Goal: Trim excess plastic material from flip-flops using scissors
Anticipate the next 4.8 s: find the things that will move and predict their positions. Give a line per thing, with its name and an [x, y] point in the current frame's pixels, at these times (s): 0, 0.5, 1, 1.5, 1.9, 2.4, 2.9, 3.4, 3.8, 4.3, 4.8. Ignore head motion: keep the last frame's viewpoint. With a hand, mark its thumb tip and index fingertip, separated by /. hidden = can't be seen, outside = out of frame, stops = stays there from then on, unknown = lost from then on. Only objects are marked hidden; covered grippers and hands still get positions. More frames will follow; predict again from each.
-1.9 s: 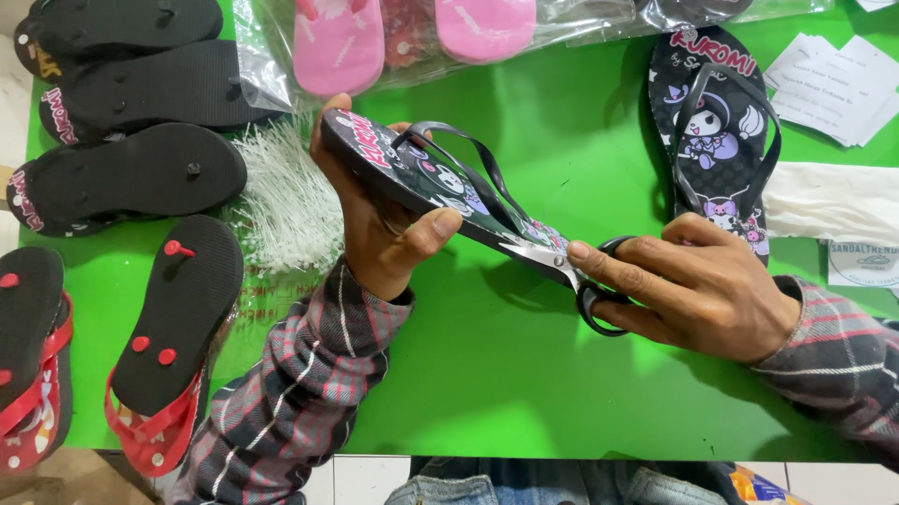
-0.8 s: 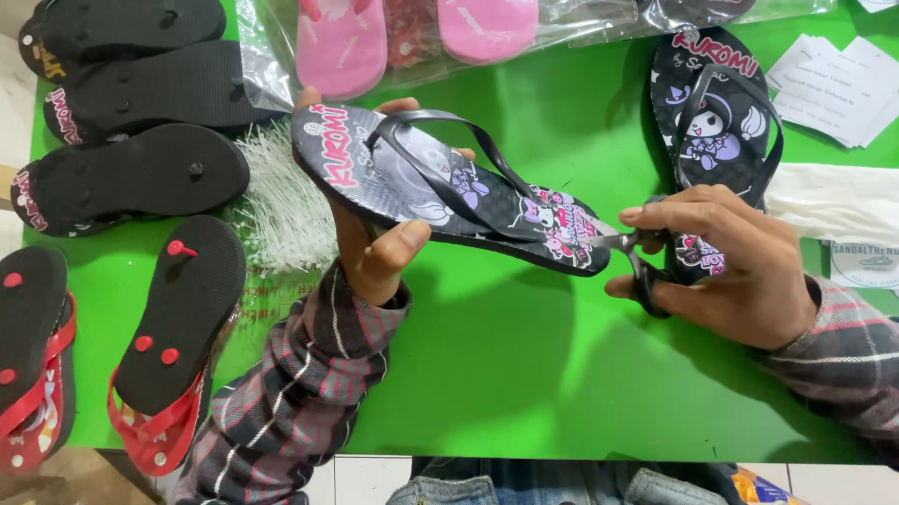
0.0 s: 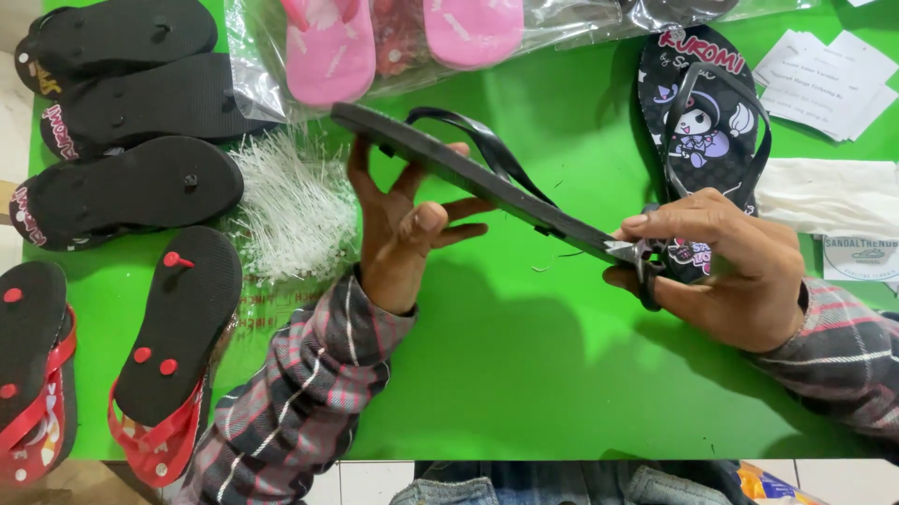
black Kuromi flip-flop: [485, 180] [434, 199] [423, 187] [418, 183] [417, 179] [417, 179] [419, 177] [416, 175] [414, 174] [423, 185] [427, 189]
black-handled scissors: [639, 255] [599, 276] [596, 264] [593, 263] [593, 264] [592, 264] [592, 265] [593, 264] [592, 263] [610, 245] [609, 242]
left hand: [443, 213]/[376, 135] [511, 251]/[484, 196] [493, 262]/[476, 198] [486, 260]/[491, 193] [480, 234]/[498, 196] [509, 260]/[487, 204] [455, 205]/[492, 192] [509, 256]/[486, 203] [513, 258]/[493, 204] [502, 265]/[492, 181] [502, 262]/[508, 176]
right hand: [607, 272]/[633, 227] [602, 303]/[602, 245] [589, 286]/[601, 234] [590, 285]/[599, 231] [590, 279]/[600, 231] [590, 294]/[597, 232] [594, 282]/[599, 235] [592, 293]/[601, 236] [595, 291]/[598, 235] [597, 286]/[616, 226] [598, 278]/[614, 221]

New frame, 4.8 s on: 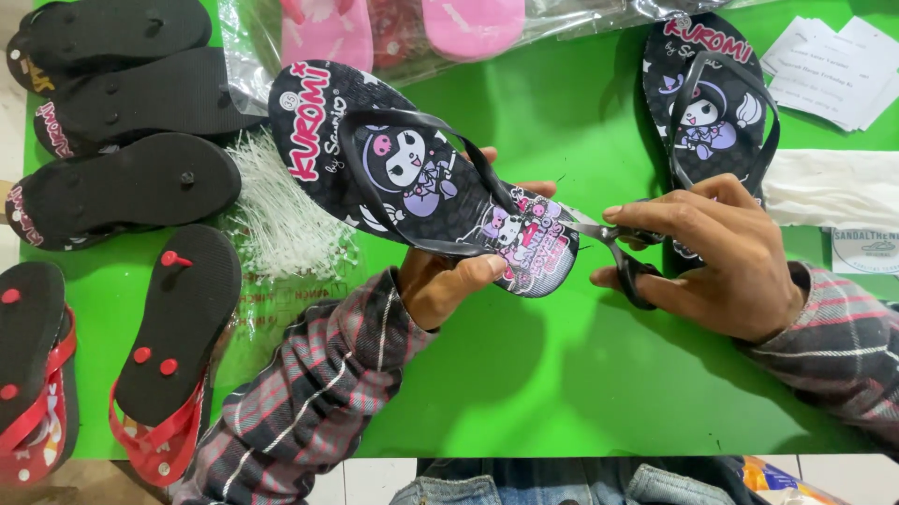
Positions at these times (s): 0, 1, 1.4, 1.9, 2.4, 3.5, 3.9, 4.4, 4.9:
black Kuromi flip-flop: [426, 185] [483, 169] [498, 165] [499, 156] [539, 176] [558, 235] [537, 167] [534, 215] [535, 209]
black-handled scissors: [612, 237] [600, 268] [601, 276] [601, 278] [586, 324] [673, 315] [711, 222] [693, 202] [691, 205]
left hand: [504, 260]/[509, 171] [535, 268]/[541, 225] [547, 271]/[552, 224] [531, 259]/[516, 179] [548, 278]/[544, 209] [576, 285]/[588, 279] [609, 239]/[618, 227] [592, 304]/[606, 205] [608, 282]/[601, 197]
right hand: [601, 274]/[617, 216] [605, 294]/[603, 234] [609, 294]/[599, 246] [618, 289]/[601, 247] [605, 309]/[577, 299] [692, 326]/[680, 271] [743, 256]/[727, 183] [707, 220]/[712, 167] [697, 232]/[707, 175]

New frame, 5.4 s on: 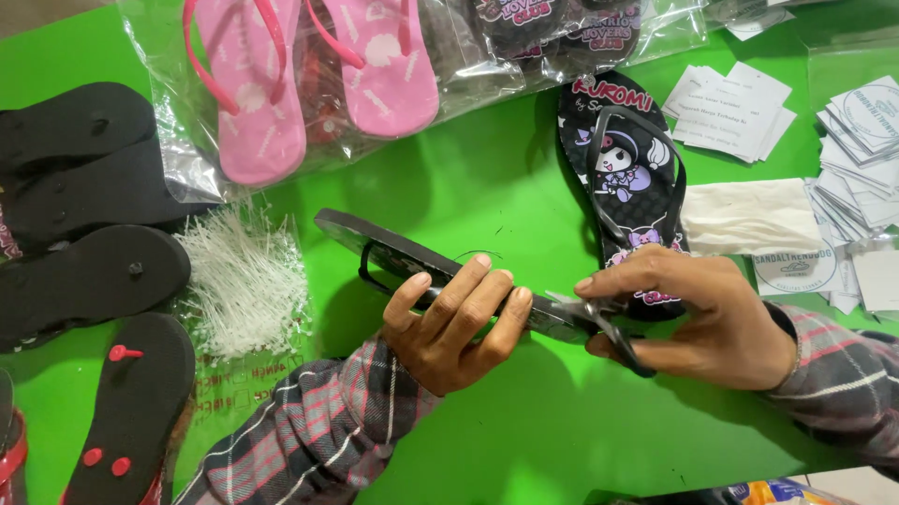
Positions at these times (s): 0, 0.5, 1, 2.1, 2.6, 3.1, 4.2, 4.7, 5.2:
black Kuromi flip-flop: [457, 276] [450, 288] [434, 270] [418, 266] [420, 266] [419, 266] [408, 250] stops
black-handled scissors: [598, 317] [594, 338] [602, 290] [601, 306] [598, 305] [604, 297] [596, 300] [592, 301] [587, 299]
left hand: [521, 305]/[525, 298] [493, 291]/[484, 275] [469, 274]/[461, 262] [449, 250]/[453, 257] [452, 255]/[453, 256] [453, 256]/[452, 255] [447, 249]/[440, 241] stops
right hand: [601, 347]/[586, 291] [618, 336]/[593, 301] [625, 310]/[607, 257] [639, 336]/[602, 281] [639, 332]/[605, 283] [636, 328]/[613, 271] [641, 324]/[606, 280] [632, 332]/[604, 282] [625, 328]/[597, 283]

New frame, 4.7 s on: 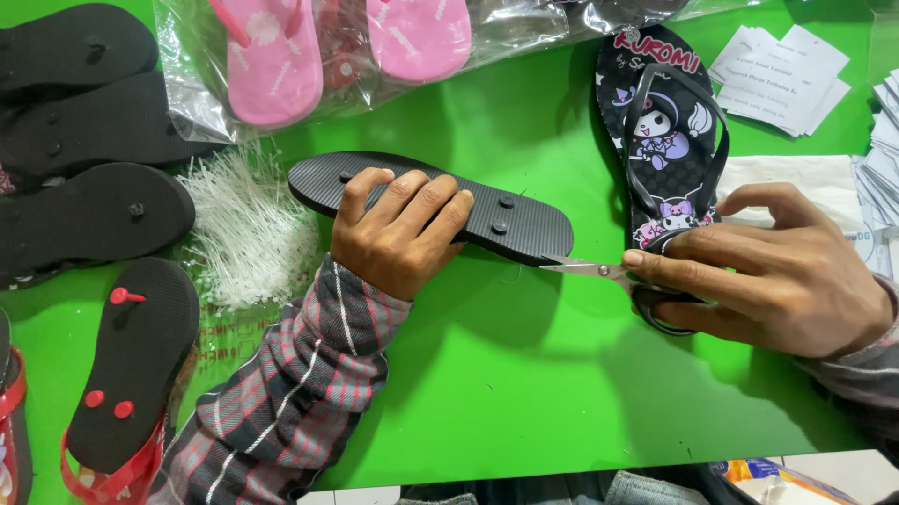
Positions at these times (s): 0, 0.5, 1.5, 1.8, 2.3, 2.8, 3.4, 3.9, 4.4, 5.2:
black Kuromi flip-flop: [431, 206] [433, 208] [440, 222] [439, 232] [439, 239] [443, 237] [446, 236] [446, 245] [447, 246] [502, 256]
black-handled scissors: [618, 272] [613, 270] [612, 249] [613, 249] [628, 260] [629, 263] [628, 255] [632, 282] [630, 279] [628, 250]
left hand: [474, 209]/[466, 199] [473, 207]/[467, 200] [519, 299]/[484, 219] [523, 298]/[491, 195] [529, 297]/[518, 218] [532, 292]/[519, 218] [534, 271]/[521, 221] [506, 244]/[513, 245] [506, 246]/[509, 250] [483, 227]/[408, 150]
right hand: [656, 306]/[634, 253] [650, 302]/[627, 253] [641, 278]/[627, 231] [642, 277]/[627, 228] [661, 293]/[641, 238] [658, 292]/[640, 244] [653, 288]/[640, 235] [670, 324]/[642, 264] [670, 322]/[641, 265] [661, 288]/[642, 229]

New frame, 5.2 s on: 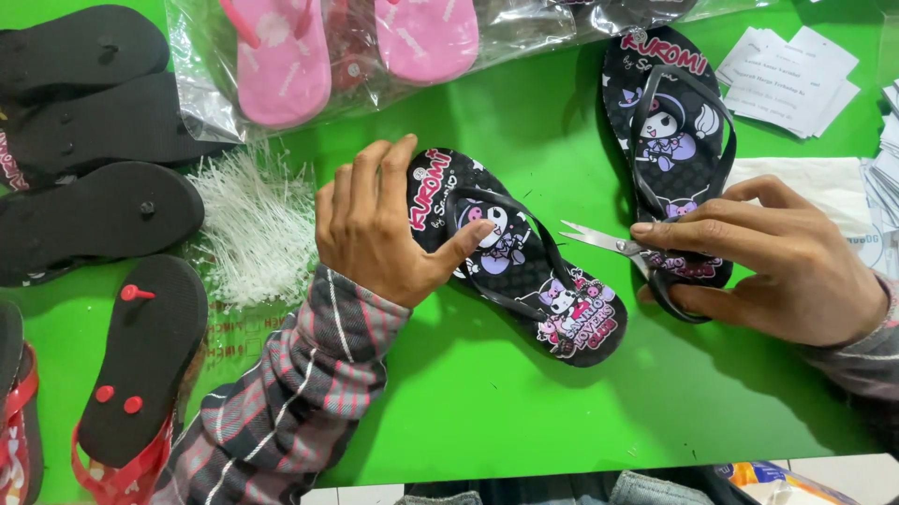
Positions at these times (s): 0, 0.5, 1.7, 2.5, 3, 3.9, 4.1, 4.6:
black Kuromi flip-flop: [508, 257] [466, 285] [404, 240] stops
black Kuromi flip-flop: [670, 157] [670, 157] [670, 157] [585, 262] [524, 201] [483, 172] [445, 165] [428, 167]
black-handled scissors: [634, 251] [631, 251] [720, 123] [664, 214] [655, 234] [627, 236] [627, 234] [618, 236]
left hand: [489, 227]/[415, 151] [451, 220]/[428, 160] [518, 250]/[513, 220] [494, 231]/[529, 207] [485, 211]/[427, 137] [449, 209]/[345, 106] [396, 186]/[310, 92] [373, 181]/[293, 88]
right hand: [666, 290]/[648, 230] [665, 286]/[647, 229] [710, 156]/[732, 102] [652, 270]/[648, 189] [653, 272]/[658, 200] [636, 271]/[641, 210] [642, 259]/[642, 206] [631, 259]/[628, 219]

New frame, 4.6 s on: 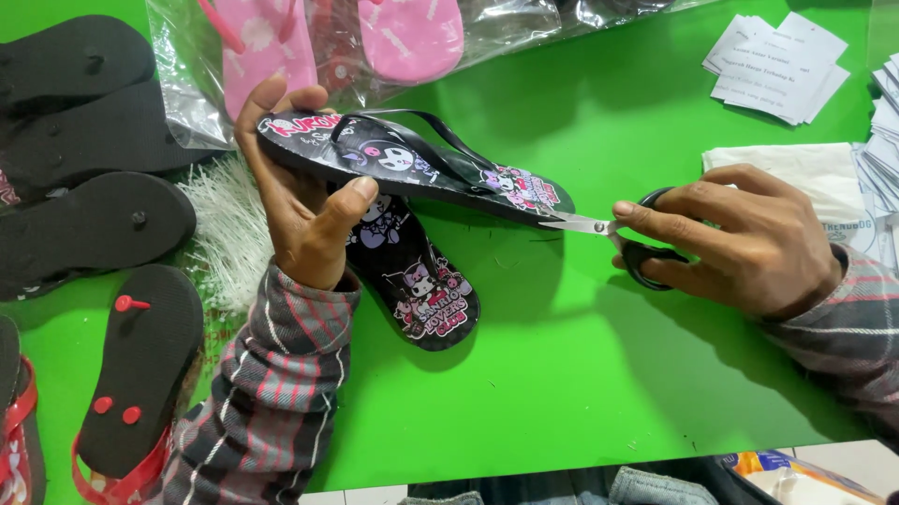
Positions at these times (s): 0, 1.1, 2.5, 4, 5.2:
black Kuromi flip-flop: [417, 166] [416, 171] [424, 172] [444, 182] [459, 189]
black-handled scissors: [612, 229] [600, 238] [593, 235] [584, 237] [582, 241]
left hand: [363, 182]/[279, 90] [362, 189]/[273, 96] [376, 197]/[290, 101] [400, 213]/[316, 109] [416, 225]/[335, 117]
right hand: [627, 251]/[623, 211] [633, 260]/[612, 220] [625, 259]/[603, 217] [614, 255]/[591, 214] [613, 264]/[591, 222]

